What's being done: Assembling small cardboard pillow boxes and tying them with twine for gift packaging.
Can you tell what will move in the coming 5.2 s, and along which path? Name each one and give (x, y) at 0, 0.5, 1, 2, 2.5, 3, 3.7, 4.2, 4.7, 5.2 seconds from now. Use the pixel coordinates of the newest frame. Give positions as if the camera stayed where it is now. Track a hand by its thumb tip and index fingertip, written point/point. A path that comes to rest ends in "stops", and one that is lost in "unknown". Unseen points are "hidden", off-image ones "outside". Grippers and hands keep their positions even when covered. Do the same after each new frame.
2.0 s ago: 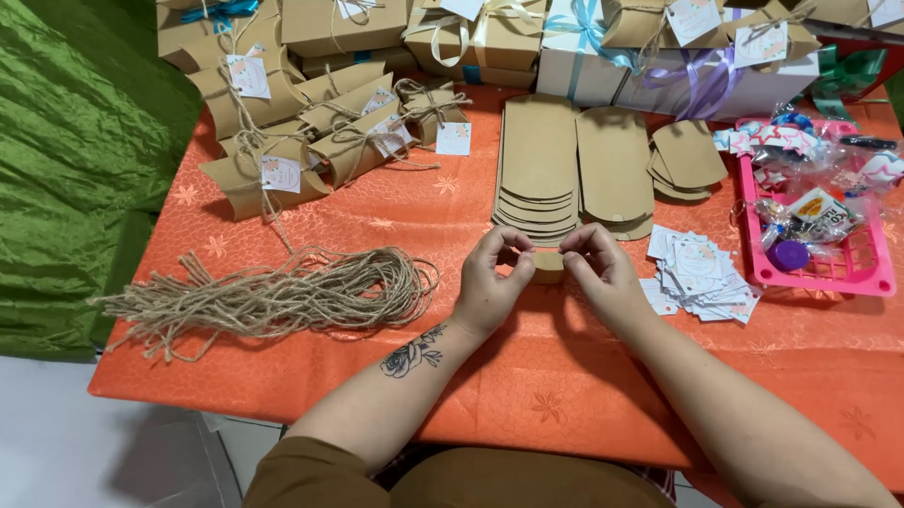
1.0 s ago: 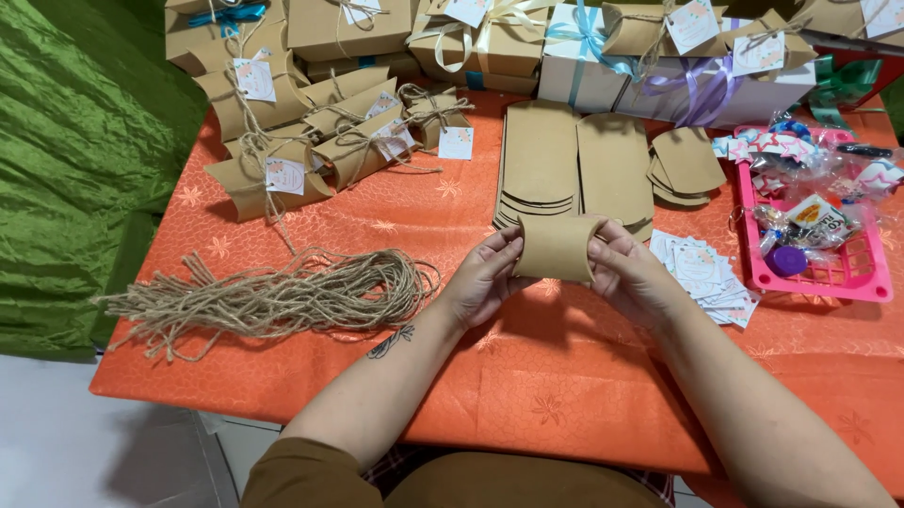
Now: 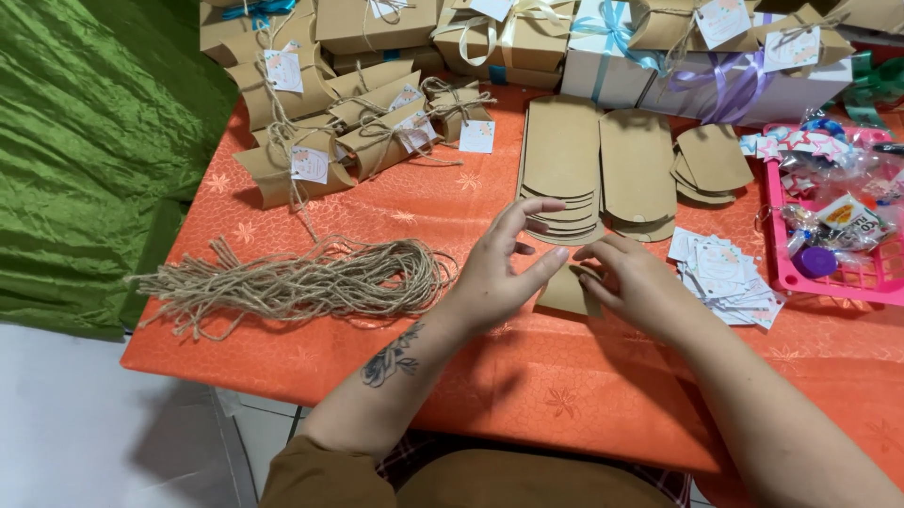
small kraft pillow box: (568, 291) (550, 286) (575, 288) stops
strand of jute twine: hidden hidden hidden (429, 230) (442, 247) (538, 226) (739, 179) (754, 180) (769, 176) (658, 234)
left hand: (565, 254)/(562, 205) (407, 238)/(416, 229) (411, 243)/(411, 240) (409, 263)/(398, 244) (437, 261)/(438, 232) (412, 260)/(417, 249) (403, 256)/(409, 238) (467, 273)/(464, 251) (479, 242)/(471, 246) (469, 331)/(462, 329)
right hand: (582, 280)/(578, 261) (557, 293)/(549, 279) (472, 277)/(464, 265) (431, 242)/(434, 240) (441, 251)/(437, 245) (545, 221)/(539, 212) (751, 175)/(751, 171) (770, 177)/(765, 179) (780, 171)/(776, 169) (675, 228)/(662, 222)

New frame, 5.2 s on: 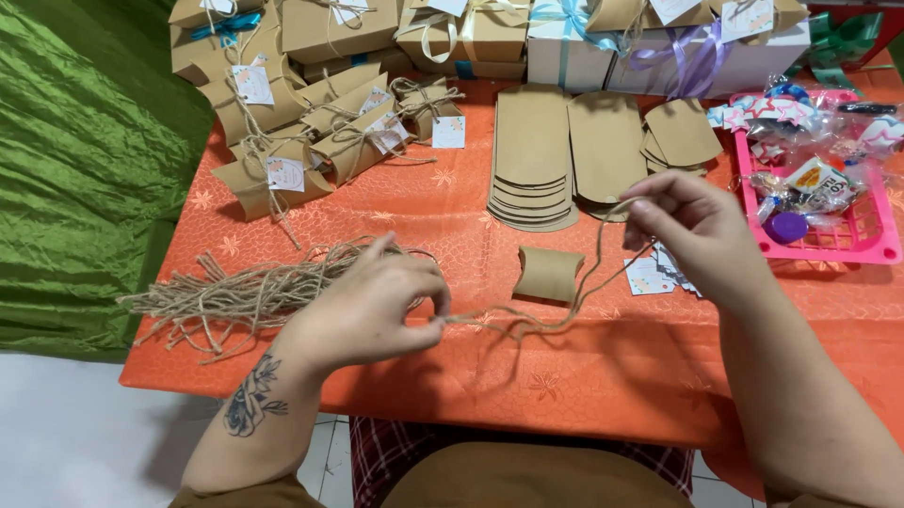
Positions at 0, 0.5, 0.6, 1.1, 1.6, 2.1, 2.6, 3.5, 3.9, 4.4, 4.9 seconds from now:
small kraft pillow box: (548, 274) (548, 274) (548, 274) (548, 274) (548, 274) (548, 274) (550, 276) (540, 220) (558, 210) (569, 214) (573, 213)
strand of jute twine: (616, 214) (585, 222) (591, 218) (554, 225) (550, 248) (583, 273) (582, 277) (542, 215) (553, 200) (565, 202) (564, 201)
left hand: (440, 324)/(435, 323) (554, 248)/(560, 207) (544, 229)/(546, 194) (504, 224)/(516, 217) (501, 244)/(510, 242) (506, 276)/(508, 274) (525, 296)/(507, 277) (525, 234)/(522, 247) (533, 231)/(542, 230) (550, 244)/(550, 253) (563, 238)/(549, 259)
right hand: (635, 207)/(623, 202) (599, 222)/(589, 218) (605, 213)/(595, 208) (604, 245)/(598, 238) (599, 245)/(600, 244) (597, 273)/(597, 274) (581, 282)/(600, 280) (571, 233)/(577, 230) (593, 214)/(590, 215) (596, 216)/(582, 214) (584, 221)/(566, 209)

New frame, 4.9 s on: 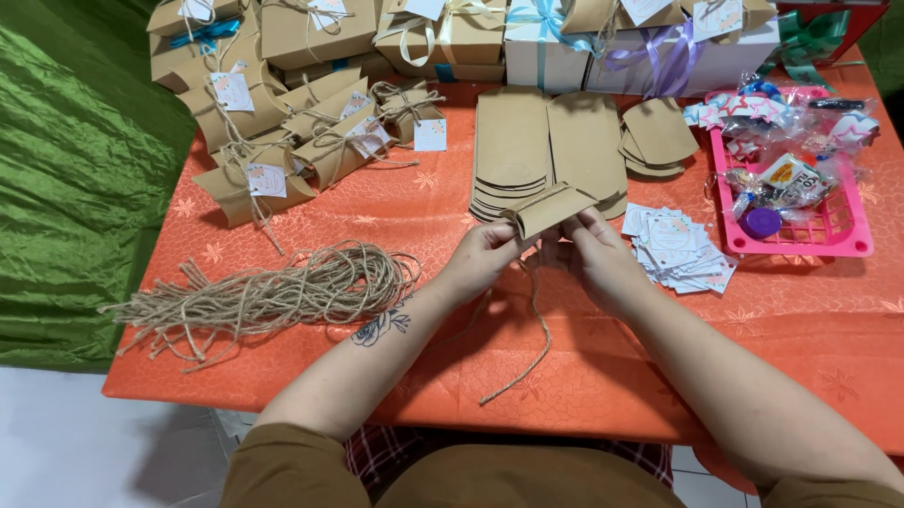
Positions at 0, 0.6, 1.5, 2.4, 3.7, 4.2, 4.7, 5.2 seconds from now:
small kraft pillow box: (551, 210) (511, 237) (521, 262) (522, 263) (519, 263) (523, 264) (524, 268) (525, 277)
strand of jute twine: (542, 199) (514, 259) (521, 261) (522, 257) (519, 258) (523, 260) (521, 251) (525, 267)
left hand: (541, 235)/(528, 256) (497, 243)/(478, 230) (497, 260)/(497, 240) (493, 260)/(495, 239) (489, 265)/(483, 248) (495, 264)/(495, 258) (501, 265)/(499, 248) (503, 272)/(492, 270)
right hand: (563, 218)/(545, 206) (533, 245)/(536, 261) (546, 262)/(547, 240) (561, 257)/(553, 238) (559, 257)/(552, 232) (567, 249)/(555, 245) (559, 254)/(552, 249) (556, 273)/(555, 270)

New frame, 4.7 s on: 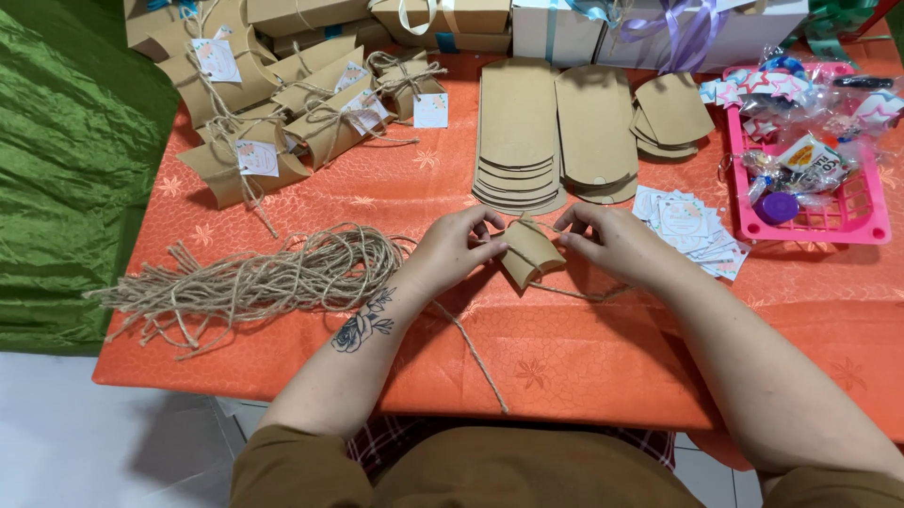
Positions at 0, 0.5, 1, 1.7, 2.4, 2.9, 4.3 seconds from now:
small kraft pillow box: (528, 253) (529, 262) (531, 257) (521, 265) (526, 218) (538, 197) (538, 213)
strand of jute twine: (525, 234) (529, 251) (531, 251) (523, 258) (526, 213) (534, 189) (532, 202)
left hand: (504, 249)/(502, 231) (507, 257)/(495, 254) (507, 258)/(510, 236) (507, 258)/(492, 247) (500, 218)/(502, 208) (505, 202)/(506, 208) (502, 215)/(501, 251)
right hand: (564, 238)/(558, 233) (561, 258)/(560, 255) (558, 250)/(558, 248) (551, 260)/(555, 258) (557, 217)/(554, 212) (570, 202)/(567, 187) (555, 225)/(555, 222)

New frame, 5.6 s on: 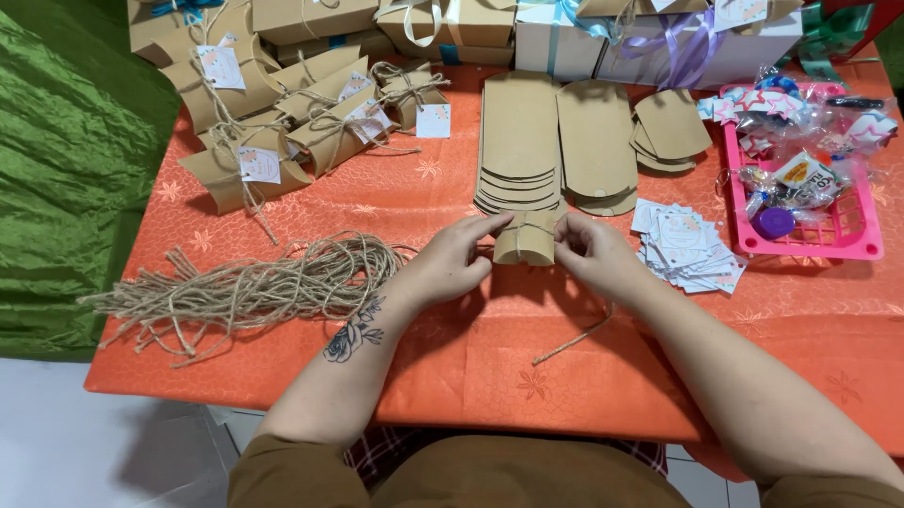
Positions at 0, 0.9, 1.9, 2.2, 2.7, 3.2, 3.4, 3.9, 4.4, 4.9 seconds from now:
small kraft pillow box: (525, 238) (515, 264) (520, 257) (518, 269) stops
strand of jute twine: (524, 227) (525, 259) (528, 254) (530, 262) (526, 269) (528, 264) (529, 263) (531, 278) (531, 274) (532, 267)
left hand: (482, 258)/(513, 215) (508, 297)/(511, 237) (540, 272)/(535, 243) (525, 245)/(540, 242) (522, 244)/(521, 213) (512, 237)/(532, 236) (516, 237)/(535, 236) (525, 245)/(529, 241) (523, 253)/(525, 251) (528, 255)/(532, 253)
right hand: (556, 249)/(554, 247) (605, 230)/(576, 207) (545, 284)/(549, 279) (628, 241)/(650, 212) (688, 228)/(693, 252) (692, 197)/(698, 209) (697, 216)/(674, 229) (552, 237)/(542, 233) (545, 249)/(535, 237) (542, 256)/(537, 249)

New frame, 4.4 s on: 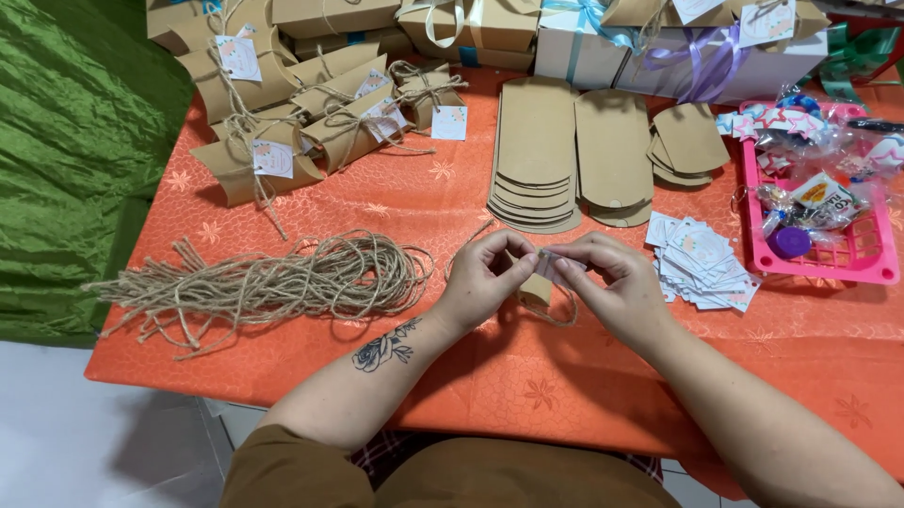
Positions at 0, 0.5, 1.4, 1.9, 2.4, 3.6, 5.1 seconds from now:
small kraft pillow box: (535, 286) (535, 286) (535, 286) (516, 271) (524, 263) (521, 275) (521, 275)
strand of jute twine: (541, 282) (543, 275) (546, 272) (548, 252) (548, 261) (520, 265) (521, 258)
white printed gift tag: (554, 265) (550, 271) (543, 287) (550, 273) (555, 281) (568, 298) (568, 298)
left hand: (534, 261)/(536, 259) (539, 263)/(543, 261) (546, 270)/(542, 259) (532, 259)/(523, 263) (537, 266)/(526, 267) (474, 265)/(466, 236) (517, 262)/(511, 261)
right hand: (558, 259)/(548, 246) (555, 265)/(549, 258) (559, 263)/(554, 268) (608, 233)/(606, 234) (655, 195)/(654, 190) (604, 230)/(589, 210) (540, 258)/(534, 240)

